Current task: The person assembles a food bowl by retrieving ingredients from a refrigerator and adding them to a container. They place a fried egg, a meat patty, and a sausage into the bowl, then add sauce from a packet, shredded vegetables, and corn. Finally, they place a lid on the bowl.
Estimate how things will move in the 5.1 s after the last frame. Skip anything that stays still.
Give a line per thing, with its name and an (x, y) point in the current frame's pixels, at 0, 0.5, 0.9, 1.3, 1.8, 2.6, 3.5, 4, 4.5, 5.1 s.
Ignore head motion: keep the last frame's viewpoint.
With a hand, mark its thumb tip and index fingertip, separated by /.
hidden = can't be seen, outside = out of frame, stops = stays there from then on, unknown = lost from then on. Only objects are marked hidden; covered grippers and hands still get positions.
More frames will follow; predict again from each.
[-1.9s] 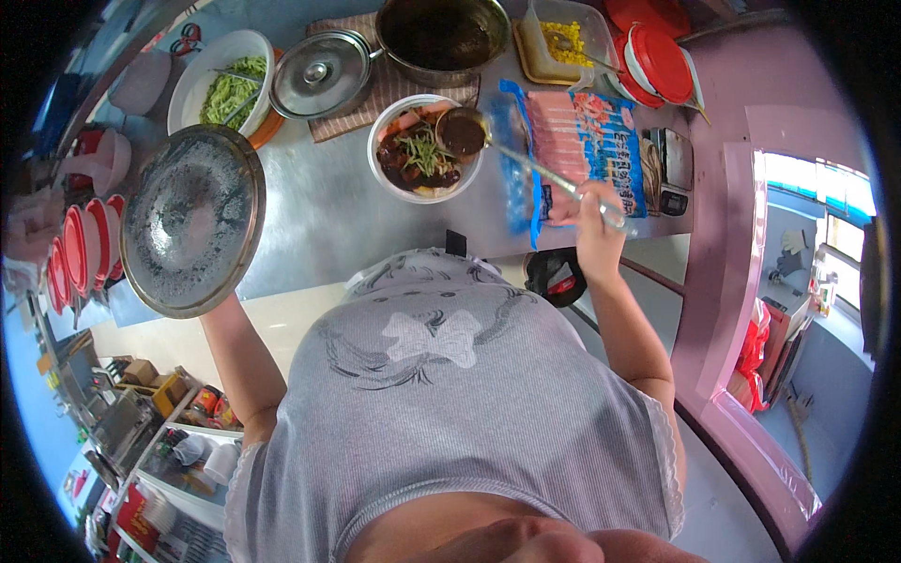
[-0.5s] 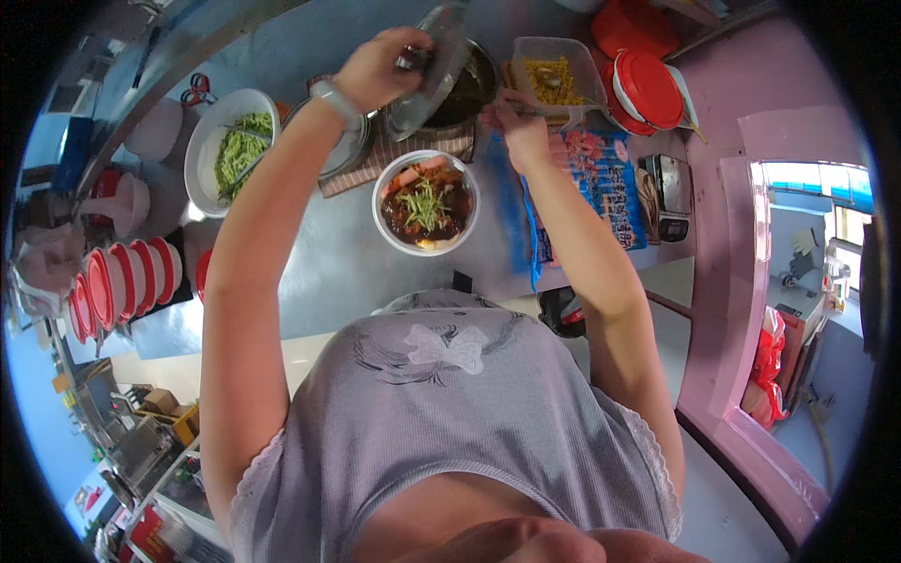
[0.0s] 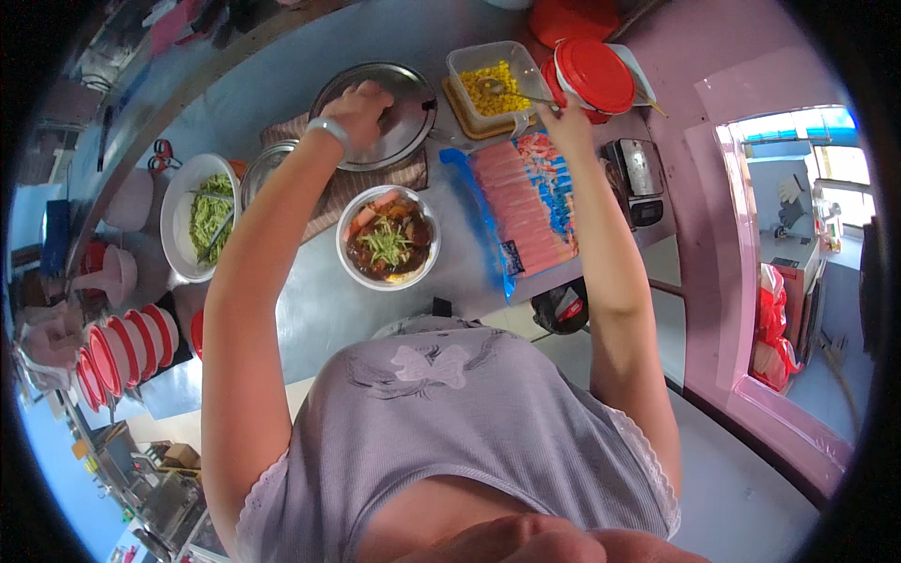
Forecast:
gold spoon: (515, 94) (502, 91) (499, 110) (490, 107) (503, 109) (519, 107) (435, 238) (429, 253) (414, 230) (510, 93)
left hand: (369, 126)/(386, 104) (446, 121)/(468, 107) (447, 132)/(469, 108) (443, 129)/(468, 106) (445, 132)/(469, 106) (444, 129)/(469, 106) (277, 307)/(277, 278) (307, 317)/(311, 293) (326, 328)/(330, 314) (305, 312)/(310, 299)
right hand: (544, 107)/(558, 95) (514, 95)/(510, 93) (528, 110)/(519, 114) (507, 106)/(501, 105) (525, 95)/(519, 104) (546, 101)/(535, 104) (476, 244)/(470, 244) (458, 274)/(443, 267) (463, 238)/(455, 239) (523, 78)/(520, 80)

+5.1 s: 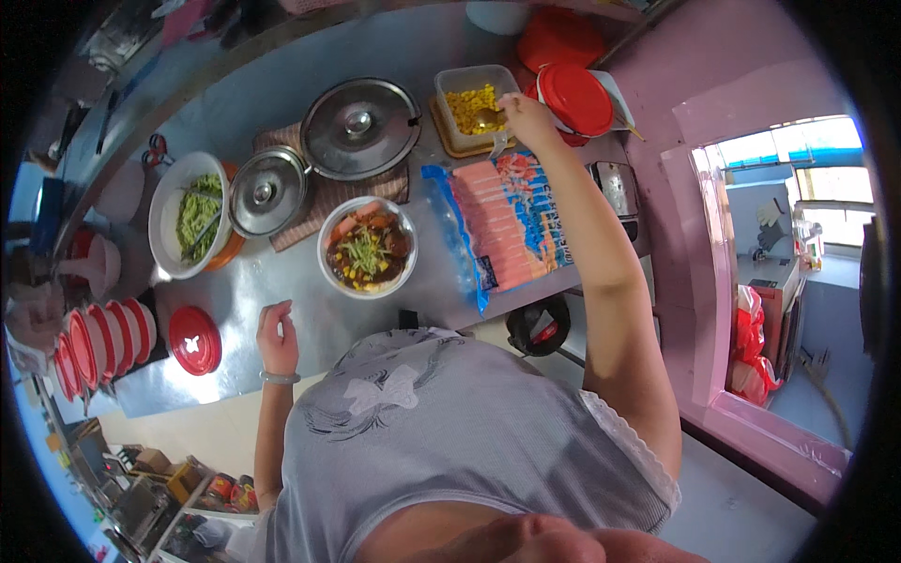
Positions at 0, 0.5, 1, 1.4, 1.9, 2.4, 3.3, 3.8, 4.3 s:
gold spoon: (493, 114) (482, 120) (483, 123) (510, 122) (420, 238) (419, 225) (501, 120) stops
red plastic bowl lid: (194, 339) (194, 339) (194, 339) (194, 339) (194, 339) (194, 339) (192, 345) (282, 334) (348, 234)
left hand: (283, 317)/(288, 305) (275, 306)/(279, 291) (271, 312)/(274, 297) (270, 324)/(274, 309) (274, 346)/(276, 330) unknown
right hand: (506, 99)/(504, 102) (495, 112)/(489, 119) (516, 108)/(502, 116) (555, 121)/(541, 124) (456, 217)/(441, 228) (456, 210)/(440, 221) (505, 183)/(516, 160) (375, 287)/(349, 272) (422, 224)/(425, 214)

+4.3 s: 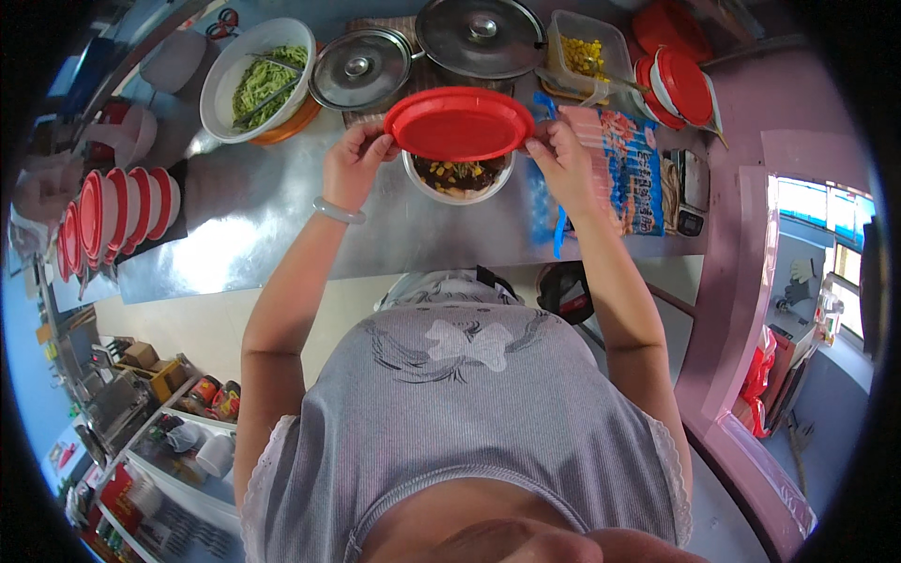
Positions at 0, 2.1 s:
red plastic bowl lid: (459, 124) (470, 158)
left hand: (386, 138)/(388, 129) (494, 182)/(506, 142)
right hand: (528, 143)/(534, 134) (500, 198)/(505, 180)

